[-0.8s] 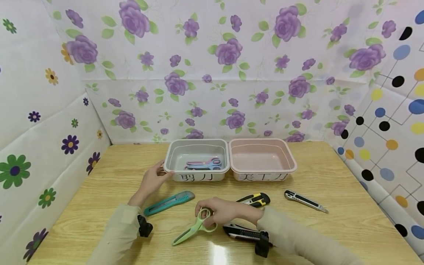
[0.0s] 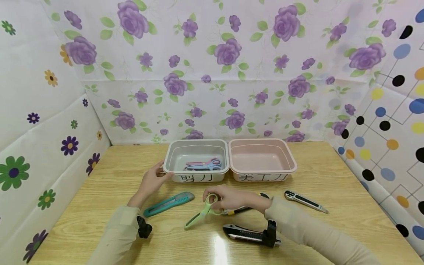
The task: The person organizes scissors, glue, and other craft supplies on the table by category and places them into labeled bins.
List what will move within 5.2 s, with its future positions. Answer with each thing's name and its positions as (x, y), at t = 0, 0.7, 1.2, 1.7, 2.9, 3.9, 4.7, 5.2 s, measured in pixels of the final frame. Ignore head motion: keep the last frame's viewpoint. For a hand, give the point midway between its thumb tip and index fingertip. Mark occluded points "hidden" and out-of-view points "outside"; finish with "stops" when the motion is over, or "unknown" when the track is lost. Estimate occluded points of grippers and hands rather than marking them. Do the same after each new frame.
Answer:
light green scissors: (205, 211) (209, 196) (210, 190) (212, 181) (212, 166) (211, 159) (211, 157) (207, 159)
right hand: (205, 203) (207, 189) (208, 181) (211, 172) (211, 159) (211, 151) (209, 150) (207, 153)

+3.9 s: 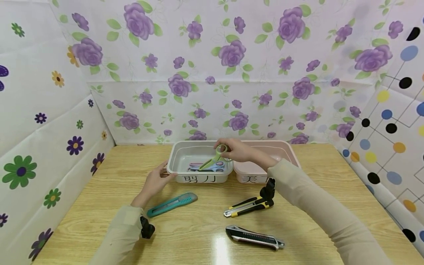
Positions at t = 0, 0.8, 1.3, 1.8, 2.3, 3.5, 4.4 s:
light green scissors: (215, 160) (214, 158) (210, 160) (208, 163) (207, 163) (207, 170) (207, 170)
right hand: (214, 152) (213, 151) (210, 154) (208, 157) (209, 156) (225, 174) (252, 229)

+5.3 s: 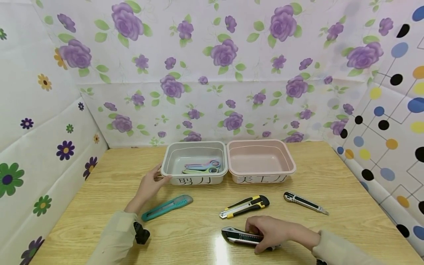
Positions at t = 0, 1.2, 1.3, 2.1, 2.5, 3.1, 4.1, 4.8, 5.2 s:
large black and silver utility knife: (250, 238) (250, 233) (249, 231) (252, 214) (250, 200) (254, 183) (258, 166) (258, 161) (258, 160)
right hand: (247, 239) (249, 233) (248, 231) (252, 212) (250, 198) (254, 182) (259, 165) (259, 161) (258, 160)

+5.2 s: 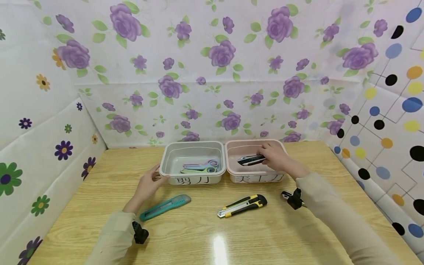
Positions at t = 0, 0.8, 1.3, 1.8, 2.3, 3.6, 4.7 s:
right hand: (256, 159) (254, 166) (255, 165) (256, 162) (267, 173) (291, 195) (288, 201)

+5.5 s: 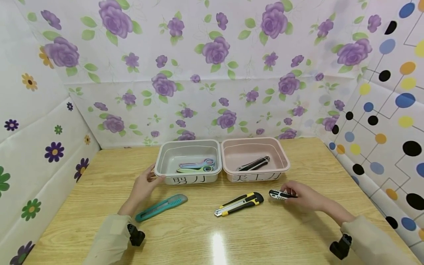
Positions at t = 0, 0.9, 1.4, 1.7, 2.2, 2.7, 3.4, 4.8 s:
slim black and white utility knife: (289, 197) (273, 193) (272, 176) (270, 170) (268, 163) (262, 160) (257, 164) (252, 165)
right hand: (277, 195) (262, 192) (261, 176) (261, 169) (258, 163) (253, 160) (249, 163) (242, 173)

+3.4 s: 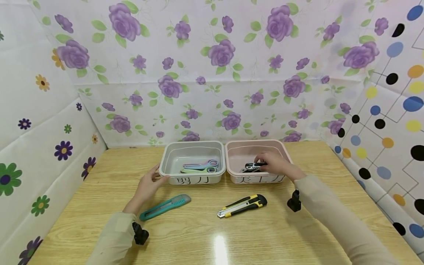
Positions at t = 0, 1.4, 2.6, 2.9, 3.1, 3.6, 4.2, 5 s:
yellow and black utility knife: (242, 206) (242, 206) (242, 206) (243, 206) (243, 206) (238, 204) (236, 204) (239, 198)
right hand: (253, 165) (246, 174) (248, 199) (250, 201) (250, 202) (245, 200) (242, 196) (244, 190)

